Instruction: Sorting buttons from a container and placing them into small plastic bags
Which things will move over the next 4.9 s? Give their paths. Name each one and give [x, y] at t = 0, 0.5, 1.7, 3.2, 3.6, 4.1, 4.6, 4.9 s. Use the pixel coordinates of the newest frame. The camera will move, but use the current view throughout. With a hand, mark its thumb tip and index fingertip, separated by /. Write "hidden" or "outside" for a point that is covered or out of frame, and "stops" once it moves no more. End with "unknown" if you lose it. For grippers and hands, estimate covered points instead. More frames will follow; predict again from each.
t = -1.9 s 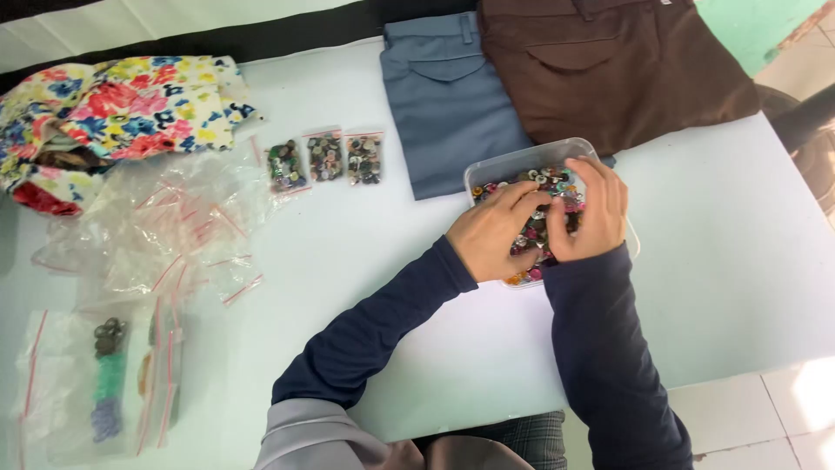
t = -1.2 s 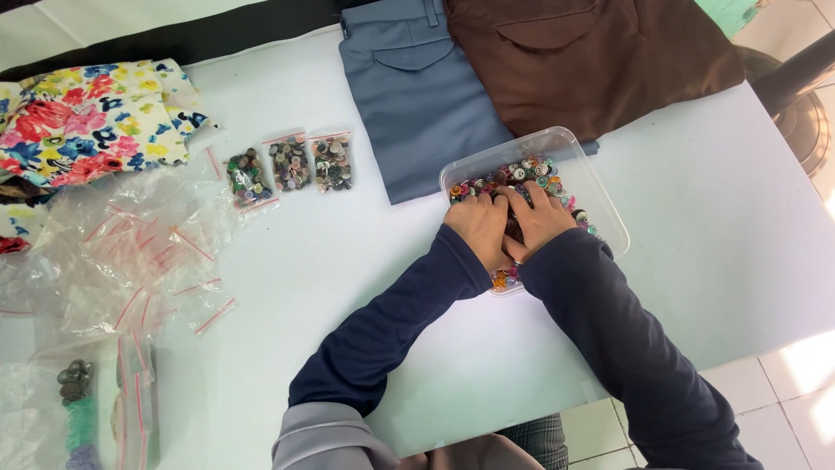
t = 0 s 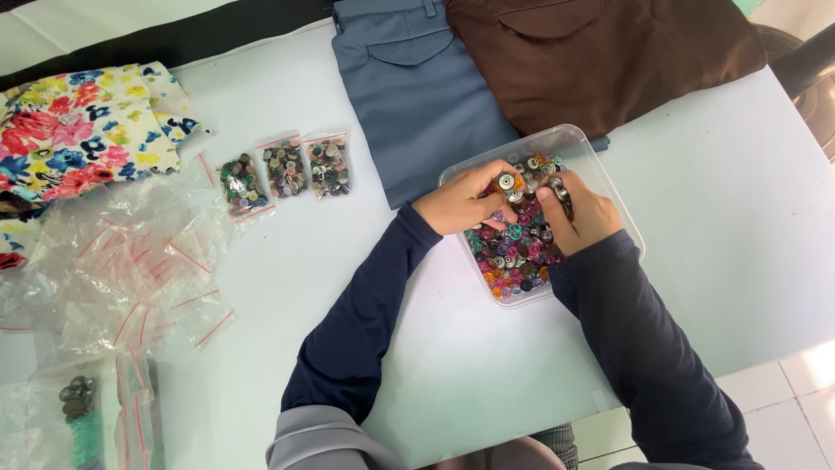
left hand: [499, 198]/[521, 185] [508, 201]/[517, 186] [494, 213]/[499, 204] [496, 217]/[498, 211] [497, 216]/[496, 216] [492, 213]/[491, 220] [496, 209]/[499, 210] [506, 206]/[512, 192]
right hand: [544, 190]/[547, 190] [537, 200]/[533, 191] [532, 217]/[515, 196] [539, 222]/[524, 206] [542, 219]/[530, 203] [535, 224]/[521, 209] [522, 227]/[524, 220] [519, 222]/[525, 212]

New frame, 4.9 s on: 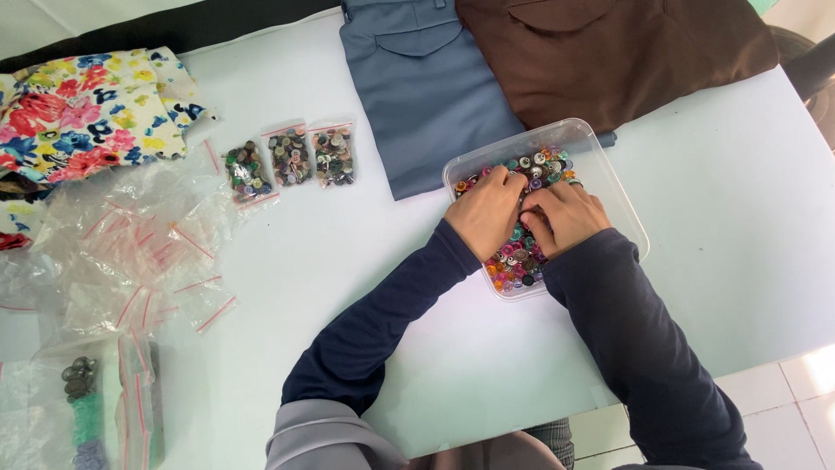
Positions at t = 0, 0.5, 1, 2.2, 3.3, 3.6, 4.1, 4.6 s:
small black button: hidden hidden [449, 205] [380, 242] stops
left hand: [511, 201]/[518, 186] [530, 200]/[530, 189] [451, 203]/[457, 200] [384, 247]/[384, 238] [515, 249]/[517, 193] [519, 274]/[511, 193] [511, 224]/[513, 201] [513, 226]/[517, 181]
right hand: [523, 218]/[530, 208] [544, 189]/[539, 196] [533, 224]/[537, 216] [414, 240]/[406, 229] [540, 193]/[529, 165] [543, 266]/[540, 204] [527, 217]/[522, 192] [525, 209]/[513, 181]

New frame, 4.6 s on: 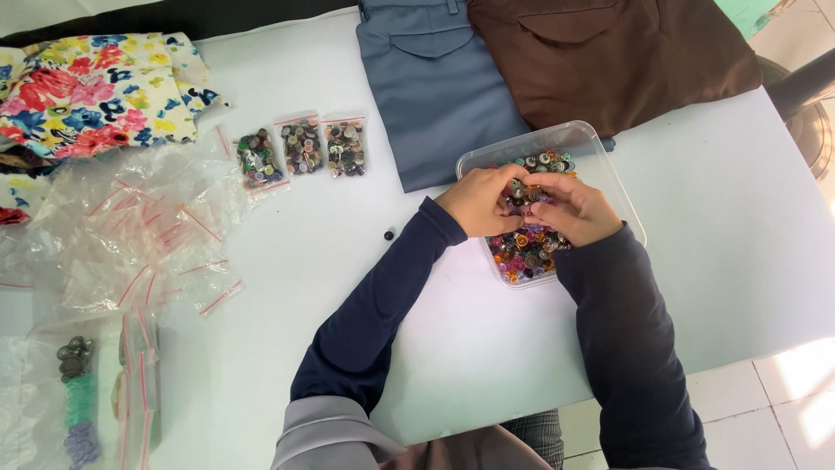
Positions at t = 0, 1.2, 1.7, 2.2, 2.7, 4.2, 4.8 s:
small black button: hidden hidden hidden hidden [514, 174] hidden [325, 246]
left hand: [521, 223]/[526, 181] [502, 207]/[501, 206] [520, 189]/[503, 192] [528, 191]/[521, 181] [513, 187]/[504, 175] [335, 254]/[339, 244] [333, 248]/[337, 233]
right hand: [534, 207]/[523, 180] [552, 182]/[553, 169] [549, 184]/[537, 178] [532, 186]/[530, 183] [518, 192]/[521, 177] [348, 245]/[354, 228] [349, 244]/[366, 233]

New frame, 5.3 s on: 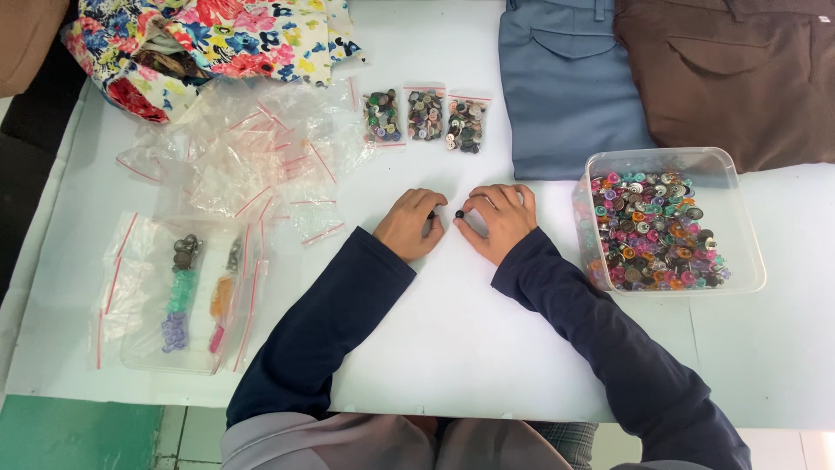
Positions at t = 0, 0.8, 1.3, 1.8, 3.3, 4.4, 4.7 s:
left hand: [437, 217]/[444, 203] [436, 219]/[445, 204] [436, 220]/[444, 202] [603, 258]/[604, 229] [631, 229]/[647, 217] [643, 225]/[648, 213] [645, 233]/[628, 234]
right hand: [459, 218]/[468, 211] [458, 218]/[470, 209] [482, 246]/[491, 233] [637, 225]/[627, 220] [649, 241]/[644, 218] [671, 230]/[657, 201] [634, 272]/[643, 239]

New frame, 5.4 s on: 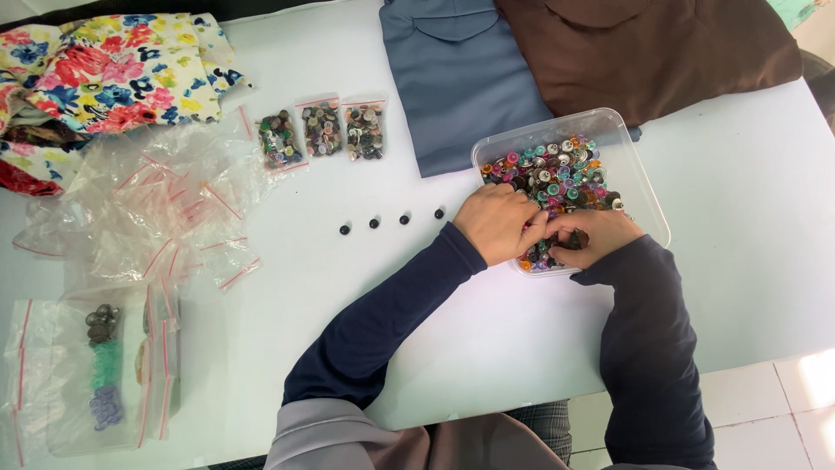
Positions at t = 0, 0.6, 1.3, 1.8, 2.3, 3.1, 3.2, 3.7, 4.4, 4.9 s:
small black button: hidden [546, 205] [418, 221] hidden hidden [415, 237] [415, 236] stops
small black button: hidden [557, 204] hidden hidden hidden [454, 228] [452, 228] [444, 225] stops
left hand: [541, 218]/[522, 226] [545, 214]/[549, 193] [422, 229]/[412, 214] [414, 243]/[412, 239] [414, 244]/[419, 215] [411, 241]/[416, 218] [412, 242]/[414, 219] [412, 241]/[417, 222] [411, 237]/[414, 216] [459, 291]/[463, 273]
right hand: [549, 256]/[547, 234] [558, 208]/[556, 197] [456, 298]/[455, 299] [433, 240]/[435, 236] [448, 238]/[423, 208] [449, 231]/[441, 213] [445, 233]/[439, 212] [452, 229]/[433, 215] [447, 231]/[434, 204] [489, 245]/[491, 227]

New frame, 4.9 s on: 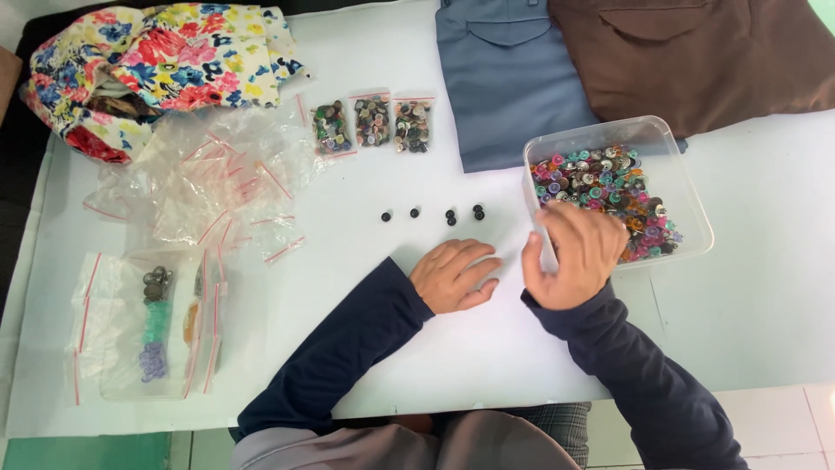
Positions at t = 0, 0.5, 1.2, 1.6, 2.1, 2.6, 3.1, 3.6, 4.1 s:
left hand: [496, 280]/[501, 262] [555, 245]/[579, 176] [560, 223]/[563, 193] [580, 182]/[592, 164] [568, 174]/[583, 163] [577, 179]/[587, 169] [583, 180]/[575, 179] [592, 186]/[575, 188] [590, 166]/[572, 169]
right hand: [533, 234]/[537, 216] [562, 249]/[579, 202] [578, 217]/[576, 188] [603, 194]/[594, 182] [606, 197]/[593, 177] [608, 190]/[594, 175] [614, 183]/[601, 171] [621, 192]/[605, 167] [562, 212]/[552, 191]

